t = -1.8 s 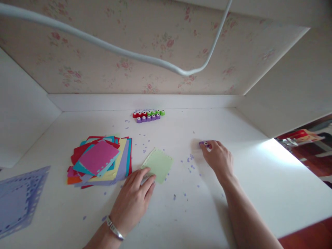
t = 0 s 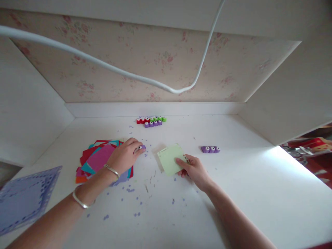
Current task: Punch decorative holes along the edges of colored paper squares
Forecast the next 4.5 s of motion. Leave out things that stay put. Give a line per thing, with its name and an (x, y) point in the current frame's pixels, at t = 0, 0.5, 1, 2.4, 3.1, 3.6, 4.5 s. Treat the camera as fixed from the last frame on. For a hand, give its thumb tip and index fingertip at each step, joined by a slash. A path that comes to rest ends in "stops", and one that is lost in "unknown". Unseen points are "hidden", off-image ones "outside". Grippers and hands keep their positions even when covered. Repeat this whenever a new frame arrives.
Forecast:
light green paper square: (171, 160) (166, 163) (163, 166) (159, 171) (160, 171) stops
purple craft punch: (142, 149) (144, 175) (147, 172) (149, 170) (152, 169) stops
left hand: (144, 148)/(143, 147) (150, 180)/(150, 169) (147, 178)/(148, 169) (147, 178)/(147, 169) (149, 177)/(150, 168) (151, 167)/(153, 165) (153, 167)/(160, 166)
right hand: (177, 158)/(178, 165) (170, 164)/(170, 167) (168, 166)/(167, 170) (167, 176)/(162, 169) stops

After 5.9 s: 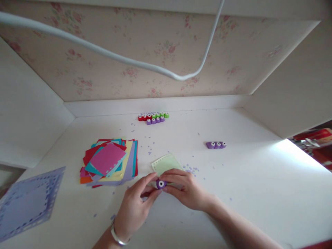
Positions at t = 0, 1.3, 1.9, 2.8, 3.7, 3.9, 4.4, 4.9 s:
light green paper square: (167, 168) (167, 171) (172, 170) (177, 155) (171, 162) (172, 163) stops
purple craft punch: (161, 185) (207, 144) stops
purple craft punch: (149, 122) (149, 122) (149, 122) (152, 149) (155, 163) stops
left hand: (158, 191)/(157, 175) (153, 150)/(154, 148) (144, 126)/(150, 122) (151, 152)/(151, 146) (155, 167)/(157, 160) stops
right hand: (165, 190)/(158, 182) (180, 159)/(181, 152) (181, 167)/(180, 155) (184, 156)/(180, 155) (177, 161)/(175, 164) (178, 162)/(176, 165) (177, 162)/(175, 166) (176, 164)/(174, 167)

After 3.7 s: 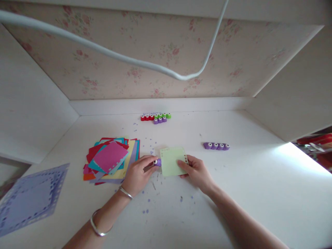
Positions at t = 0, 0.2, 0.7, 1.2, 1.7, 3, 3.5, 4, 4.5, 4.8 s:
left hand: (157, 166)/(159, 159) (158, 166)/(160, 160) (157, 166)/(160, 159) (158, 168)/(160, 159) (157, 168)/(159, 160) (159, 167)/(160, 159) (159, 167)/(160, 159) (162, 159)/(164, 158) (164, 160)/(165, 161) (164, 160)/(166, 160)
right hand: (179, 161)/(177, 164) (179, 161)/(178, 165) (179, 162)/(177, 166) (178, 164)/(176, 167) (182, 163)/(183, 149) (177, 171)/(172, 164) stops

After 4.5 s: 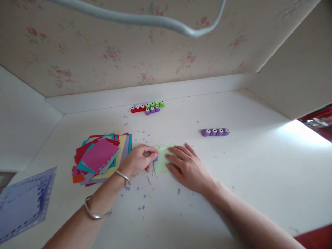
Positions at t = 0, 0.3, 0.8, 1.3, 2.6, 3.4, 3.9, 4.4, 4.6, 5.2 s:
light green paper square: (164, 158) (163, 159) (163, 159) (161, 161) (164, 162) (166, 160) (167, 158) (168, 158) (166, 156) (165, 166)
purple craft punch: (155, 158) (155, 157) (143, 162) (148, 167) hidden (200, 133) stops
purple craft punch: (147, 111) (147, 111) (147, 111) (147, 111) (147, 111) (147, 112) (145, 124) (141, 169) stops
left hand: (157, 154)/(159, 154) (157, 154)/(159, 154) (143, 159)/(145, 157) (144, 174)/(141, 160) (147, 168)/(153, 167) (148, 115)/(148, 109) (147, 125)/(145, 123) (141, 173)/(142, 167) (140, 174)/(142, 164) (140, 175)/(144, 166)
right hand: (171, 165)/(165, 157) (170, 165)/(164, 158) (171, 165)/(165, 158) (166, 170)/(160, 157) (190, 138)/(192, 132) (180, 144)/(175, 140) (174, 152)/(172, 143) (177, 150)/(175, 144) (177, 148)/(176, 146) (172, 154)/(169, 153)

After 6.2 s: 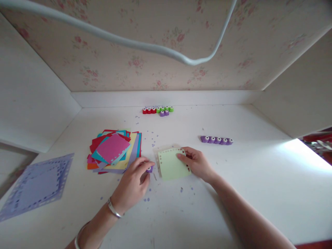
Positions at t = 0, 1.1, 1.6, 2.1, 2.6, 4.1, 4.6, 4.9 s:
purple craft punch: (150, 169) (154, 167) (152, 172) (154, 169) (155, 169) stops
left hand: (149, 172)/(155, 165) (151, 170)/(155, 165) (153, 179)/(155, 166) (156, 176)/(153, 166) stops

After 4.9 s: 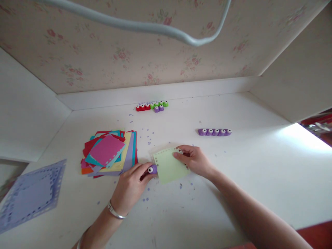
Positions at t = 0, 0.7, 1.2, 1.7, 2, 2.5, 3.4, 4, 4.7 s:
purple craft punch: (152, 169) (155, 170) (155, 169) (157, 172) (158, 173) (158, 172) (159, 173) (151, 175) (155, 171)
left hand: (154, 175)/(153, 166) (153, 176)/(155, 166) (153, 175)/(153, 165) (156, 179)/(157, 168) (155, 179)/(158, 169) (155, 179)/(157, 168) (162, 171)/(159, 172) (153, 171)/(153, 171) (154, 176)/(154, 165)
right hand: (175, 154)/(173, 156) (175, 155)/(173, 157) (176, 155)/(174, 158) (176, 157)/(173, 157) (176, 158)/(173, 159) (175, 158)/(173, 159) (175, 158)/(172, 160) (177, 157)/(174, 157) (166, 169)/(160, 157)

